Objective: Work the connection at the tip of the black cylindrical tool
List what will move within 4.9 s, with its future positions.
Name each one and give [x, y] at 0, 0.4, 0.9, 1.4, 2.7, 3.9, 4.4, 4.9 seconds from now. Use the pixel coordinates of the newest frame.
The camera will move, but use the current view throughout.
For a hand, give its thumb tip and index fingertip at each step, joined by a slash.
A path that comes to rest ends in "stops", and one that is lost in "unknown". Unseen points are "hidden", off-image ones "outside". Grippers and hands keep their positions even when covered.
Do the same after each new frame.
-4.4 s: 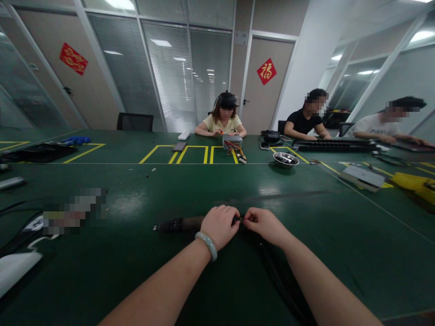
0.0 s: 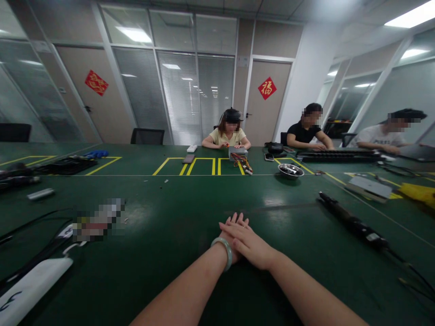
black cylindrical electric screwdriver with cord: [352, 222] [352, 222] [350, 220] hidden [236, 223] [225, 221] [216, 223] [216, 223]
left hand: [249, 242]/[252, 223] [253, 238]/[249, 220] [254, 237]/[250, 219] [254, 238]/[249, 219] [204, 199]/[195, 196] [260, 234]/[258, 221] [249, 230]/[250, 221] [252, 226]/[251, 223]
right hand: [232, 241]/[222, 226] [289, 205]/[305, 193] [349, 221]/[380, 235] unknown

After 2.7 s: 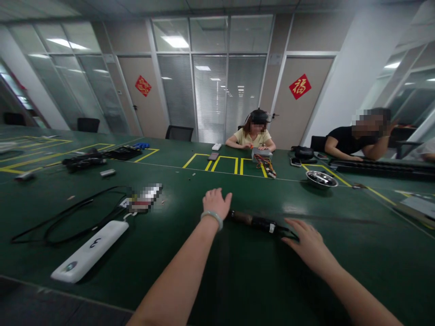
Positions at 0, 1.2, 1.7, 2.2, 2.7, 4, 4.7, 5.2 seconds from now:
black cylindrical electric screwdriver with cord: [257, 222] [246, 218] [238, 219] stops
left hand: [229, 194]/[220, 190] [282, 237]/[280, 224] [270, 231]/[271, 222] [273, 228]/[273, 225] stops
right hand: [287, 237]/[286, 220] [301, 241]/[299, 244] [277, 227]/[274, 229] [284, 229]/[283, 230] [281, 230]/[279, 231] stops

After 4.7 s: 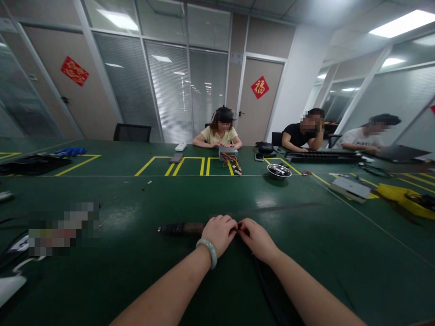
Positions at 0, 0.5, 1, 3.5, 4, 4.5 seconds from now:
black cylindrical electric screwdriver with cord: [199, 229] [199, 229] [198, 229] [335, 215] [335, 215] [329, 219]
left hand: [235, 231]/[237, 230] [234, 233]/[237, 231] [234, 233]/[237, 230] [227, 238]/[236, 223] [229, 236]/[234, 221] unknown
right hand: [242, 232]/[243, 235] [242, 233]/[242, 235] [242, 232]/[242, 235] [206, 233]/[200, 228] [228, 217]/[225, 207] [336, 229]/[357, 227]

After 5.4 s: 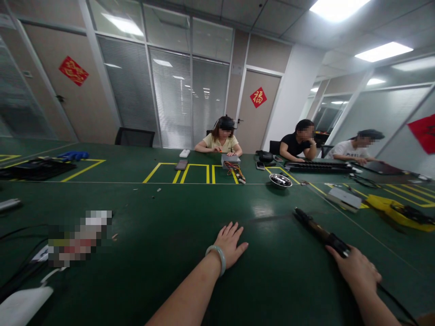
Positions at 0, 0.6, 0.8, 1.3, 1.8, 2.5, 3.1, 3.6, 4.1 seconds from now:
black cylindrical electric screwdriver with cord: [322, 234] [255, 245] [229, 244] [222, 241] [224, 241] [226, 239] [225, 238] [225, 239] [226, 245]
left hand: [248, 244]/[245, 228] [254, 244]/[257, 223] [255, 244]/[259, 225] [246, 235]/[250, 224] [252, 243]/[251, 236] [252, 242]/[252, 239] [252, 242]/[250, 241] [251, 246]/[253, 234] [253, 255]/[246, 246]
right hand: [331, 245]/[346, 248] [271, 256]/[271, 239] [249, 248]/[245, 230] [254, 252]/[250, 231] [273, 266]/[274, 267] [257, 240]/[258, 242] [257, 243]/[257, 243] [258, 246]/[258, 246] [262, 256]/[262, 254]

